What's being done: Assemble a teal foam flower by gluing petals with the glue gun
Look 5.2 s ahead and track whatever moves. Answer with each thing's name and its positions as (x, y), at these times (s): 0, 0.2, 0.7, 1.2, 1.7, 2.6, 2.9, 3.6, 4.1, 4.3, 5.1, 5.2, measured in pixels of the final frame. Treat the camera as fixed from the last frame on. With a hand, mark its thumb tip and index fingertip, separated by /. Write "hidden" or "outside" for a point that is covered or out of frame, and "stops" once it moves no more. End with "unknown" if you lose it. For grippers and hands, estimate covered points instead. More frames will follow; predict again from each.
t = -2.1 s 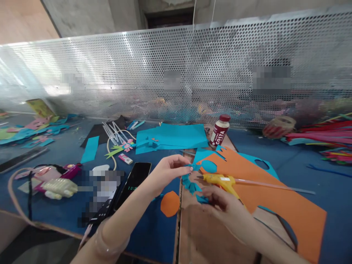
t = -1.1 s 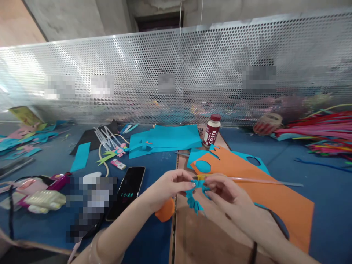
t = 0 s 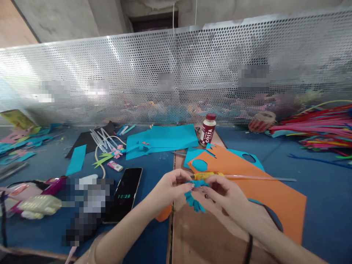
teal foam flower: (194, 196) (193, 195) (194, 193) (195, 196) (195, 196) (197, 197) (196, 197) (197, 199) (196, 196) (198, 196) (201, 197) (202, 197)
left hand: (197, 185)/(192, 184) (197, 183)/(191, 182) (196, 181)/(192, 181) (196, 186)/(196, 185) (196, 186)/(195, 186) (198, 187)/(195, 185) (196, 188)/(194, 186) (197, 189)/(198, 189) (196, 186)/(195, 185) (196, 187)/(196, 187) (200, 192)/(204, 190) (200, 193)/(205, 192)
right hand: (203, 186)/(204, 190) (203, 187)/(206, 192) (206, 186)/(204, 191) (205, 189)/(206, 197) (202, 189)/(205, 198) (202, 188)/(205, 196) (202, 189)/(205, 198) (202, 190)/(204, 197) (201, 188)/(200, 191) (202, 187)/(202, 194) (210, 194)/(210, 198) (210, 195)/(210, 200)

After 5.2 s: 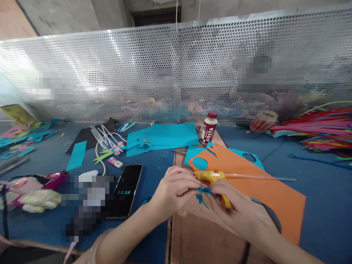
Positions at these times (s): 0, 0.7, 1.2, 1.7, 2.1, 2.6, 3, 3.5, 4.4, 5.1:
teal foam flower: (202, 194) (201, 196) (199, 197) (201, 200) (202, 200) (195, 193) (121, 185) (148, 190) (165, 202) (152, 223)
left hand: (201, 191)/(205, 190) (200, 192)/(202, 192) (198, 188)/(198, 189) (197, 187)/(199, 192) (201, 193)/(201, 192) (200, 188)/(198, 186) (126, 173)/(124, 172) (142, 184)/(144, 186) (160, 191)/(161, 197) (151, 200)/(150, 208)
right hand: (211, 193)/(210, 198) (207, 194)/(208, 198) (204, 185)/(201, 186) (201, 188)/(202, 194) (201, 188)/(204, 196) (198, 188)/(198, 194) (176, 192)/(171, 191) (161, 182)/(160, 183) (173, 188)/(173, 189) (188, 194)/(183, 190)

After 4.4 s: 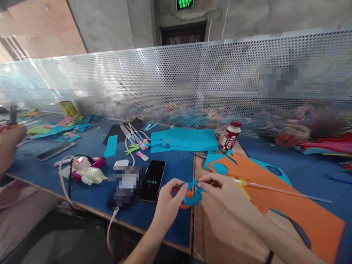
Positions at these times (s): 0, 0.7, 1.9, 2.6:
teal foam flower: (192, 194) (185, 205) (185, 213) (192, 202)
small teal foam petal piece: hidden (210, 192) (212, 211) (217, 211)
left hand: (188, 184)/(188, 189) (184, 187)/(182, 194) (186, 195)/(186, 203) (188, 193)/(188, 192)
right hand: (200, 183)/(198, 185) (215, 190)/(208, 187) (217, 211)/(211, 216) (238, 191)/(240, 191)

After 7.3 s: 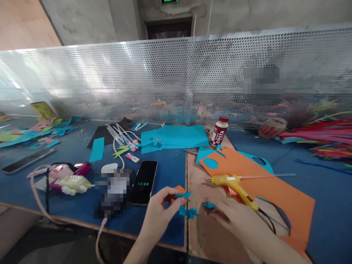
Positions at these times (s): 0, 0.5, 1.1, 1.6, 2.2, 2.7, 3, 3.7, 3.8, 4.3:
small teal foam petal piece: (209, 206) (210, 211) (206, 199) (190, 199) hidden hidden hidden hidden hidden hidden
right hand: (216, 209)/(211, 204) (214, 211)/(209, 211) (207, 204)/(204, 201) (197, 202)/(196, 204) (195, 200)/(195, 205) (193, 202)/(193, 206) (194, 201)/(192, 202) (195, 202)/(191, 205) (197, 203)/(191, 200) (197, 203)/(194, 209)

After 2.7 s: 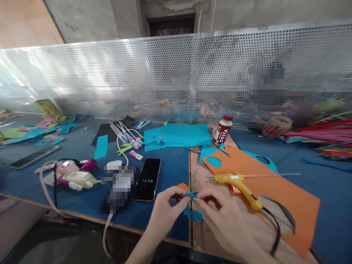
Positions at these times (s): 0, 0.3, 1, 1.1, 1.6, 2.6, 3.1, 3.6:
teal foam flower: (193, 207) (192, 205) (193, 207) (193, 206) (192, 205) (192, 200) stops
yellow glue gun: (234, 180) (234, 180) (234, 180) (234, 180) (234, 180) (234, 180) (245, 175) (255, 169)
left hand: (189, 198)/(188, 198) (187, 196)/(187, 197) (189, 199)/(189, 198) (187, 197)/(187, 197) (186, 196)/(184, 195) (184, 193)/(183, 193) (181, 195)/(183, 194) (181, 193)/(183, 193)
right hand: (198, 198)/(197, 202) (198, 198)/(197, 199) (200, 199)/(195, 202) (202, 200)/(196, 197) (202, 200)/(198, 205) (218, 194)/(214, 187) unknown

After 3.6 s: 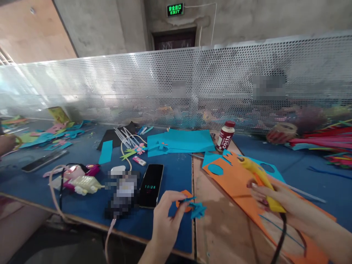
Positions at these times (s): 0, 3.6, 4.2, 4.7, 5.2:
teal foam flower: (196, 208) (194, 200) (196, 199) (197, 201) (200, 203)
yellow glue gun: (259, 177) hidden (226, 185) stops
left hand: (184, 200)/(186, 201) (180, 194)/(182, 193) (183, 194)/(184, 194) (188, 197)/(188, 196) (192, 201)/(193, 201)

